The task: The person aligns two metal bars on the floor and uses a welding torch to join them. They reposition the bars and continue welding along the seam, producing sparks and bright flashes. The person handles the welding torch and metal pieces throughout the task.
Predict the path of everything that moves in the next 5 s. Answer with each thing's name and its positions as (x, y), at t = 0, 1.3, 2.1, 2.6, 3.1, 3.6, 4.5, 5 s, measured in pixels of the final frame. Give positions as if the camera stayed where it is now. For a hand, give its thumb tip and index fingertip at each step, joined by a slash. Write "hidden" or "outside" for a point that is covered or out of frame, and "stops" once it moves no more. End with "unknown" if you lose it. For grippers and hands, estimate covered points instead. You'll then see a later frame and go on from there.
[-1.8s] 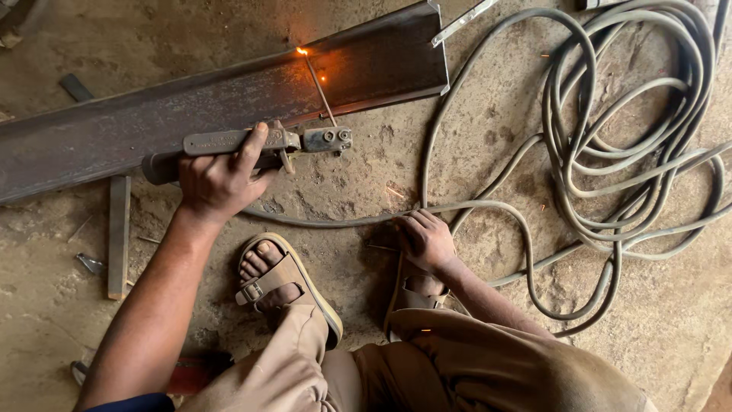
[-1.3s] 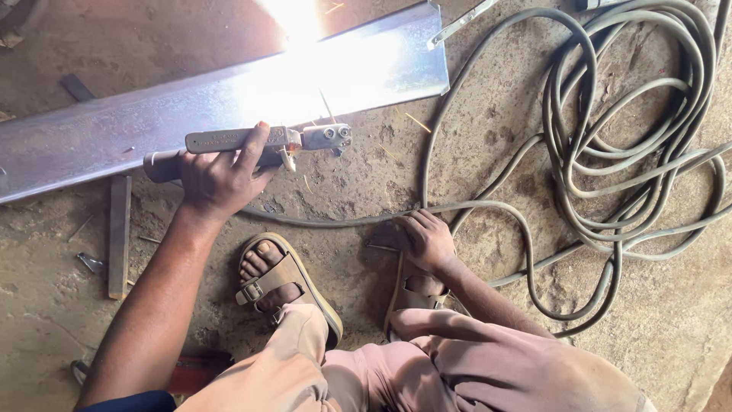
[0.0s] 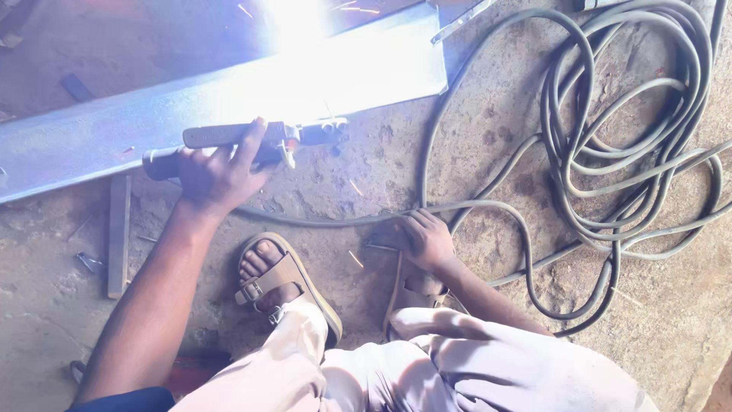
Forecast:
welding torch (electrode holder): (252, 144) (248, 154) (248, 146) (247, 146) (246, 139) (196, 117) (267, 132) (267, 133)
left hand: (275, 153)/(261, 119) (283, 156)/(260, 124) (276, 149)/(258, 115) (276, 150)/(256, 115) (272, 144)/(247, 106) (203, 114)/(188, 98) (287, 143)/(240, 128) (285, 139)/(236, 122)

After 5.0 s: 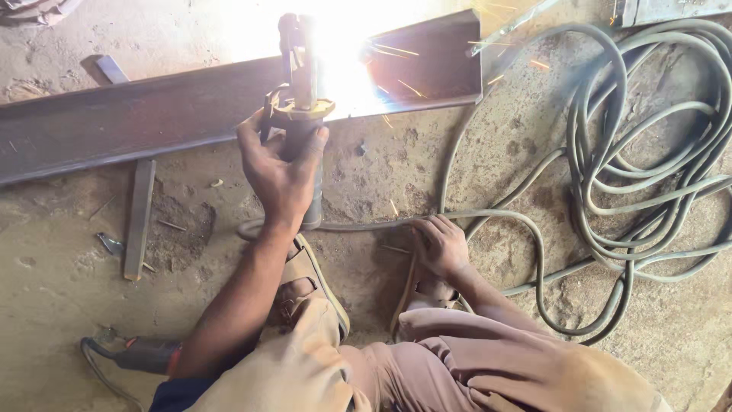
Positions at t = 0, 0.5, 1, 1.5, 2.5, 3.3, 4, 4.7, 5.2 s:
welding torch (electrode holder): (303, 121) (306, 121) (306, 122) (308, 122) (277, 135) (280, 129) (273, 134) (276, 136) (275, 131)
left hand: (320, 130)/(272, 107) (325, 139)/(272, 114) (324, 135)/(275, 112) (326, 133)/(278, 110) (293, 150)/(291, 115) stops

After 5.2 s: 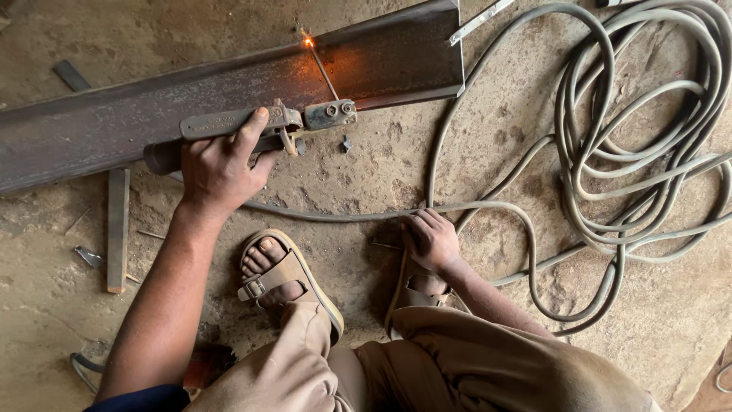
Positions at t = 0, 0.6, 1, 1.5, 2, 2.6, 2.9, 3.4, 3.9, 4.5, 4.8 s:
welding torch (electrode holder): (252, 132) (282, 134) (237, 100) (263, 136) (261, 127) (257, 127) (255, 131) (254, 125) (253, 130) (245, 130) (67, 140)
left hand: (277, 147)/(264, 112) (299, 140)/(280, 99) (237, 95)/(211, 74) (287, 152)/(267, 115) (291, 146)/(269, 107) (285, 156)/(266, 107) (290, 147)/(269, 107) (287, 141)/(266, 103) (285, 148)/(264, 107) (274, 143)/(238, 107) (162, 173)/(74, 160)

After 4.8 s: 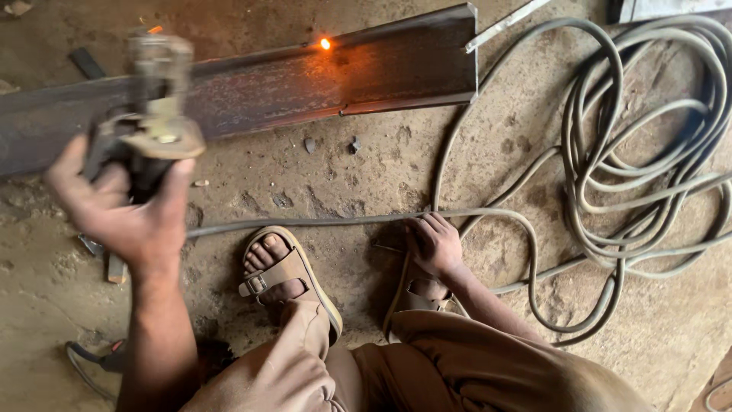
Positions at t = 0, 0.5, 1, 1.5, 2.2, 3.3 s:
welding torch (electrode holder): (154, 132) (7, 286) (80, 308) (89, 307) stops
thin long metal strip: (507, 24) (507, 24) (507, 24) (507, 24) outside (630, 9)
left hand: (177, 163)/(90, 145) outside/(2, 277) (57, 276)/(60, 271) (54, 263)/(46, 257) (48, 241)/outside (138, 115)/(104, 83)
right hand: (407, 230)/(408, 221) (405, 228)/(404, 222) (430, 187)/(424, 184) (509, 39)/(494, 9) (539, 31)/(512, 30) (498, 16)/outside

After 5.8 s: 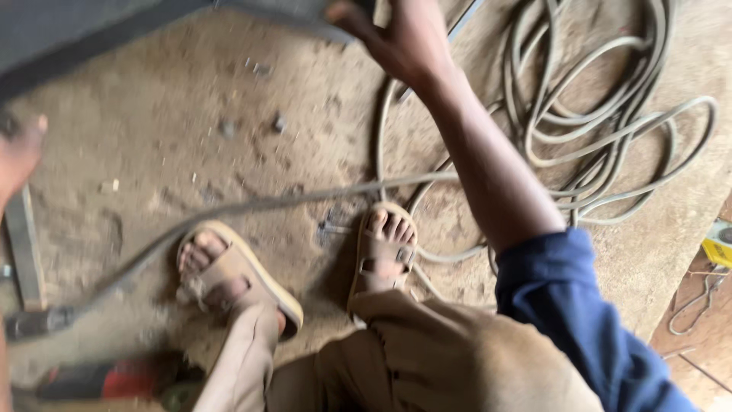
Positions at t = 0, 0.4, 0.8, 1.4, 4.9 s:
long steel channel bar: (126, 21) outside stops
thin long metal strip: (457, 25) (453, 24) (430, 17) hidden (395, 19)
short flat metal piece: (7, 124) (13, 110) (27, 124) hidden (182, 50)
left hand: (47, 108)/(42, 109) (61, 100)/(57, 111) (78, 107)/(59, 108) (80, 136)/(26, 105) (147, 35)/(115, 19)
right hand: (365, 19)/outside outside outside outside (355, 204)/(359, 202)

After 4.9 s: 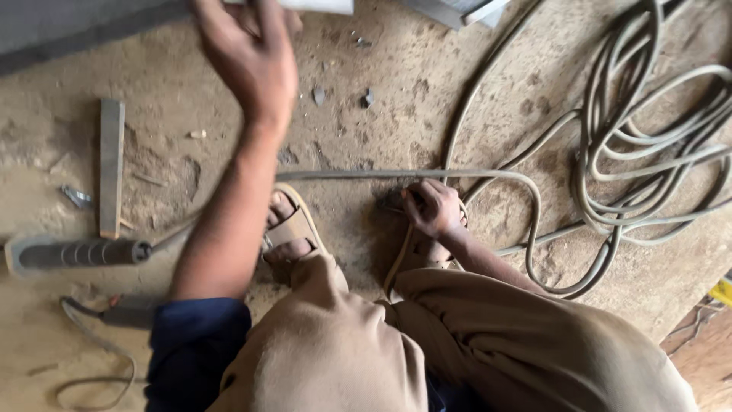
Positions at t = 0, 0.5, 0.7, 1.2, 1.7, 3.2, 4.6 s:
right hand: (407, 190)/(412, 189) (409, 189)/(413, 190) (409, 191)/(413, 191) (409, 191)/(414, 190) (410, 193)/(416, 193) (409, 186)/(415, 186) (378, 233)/(383, 208)

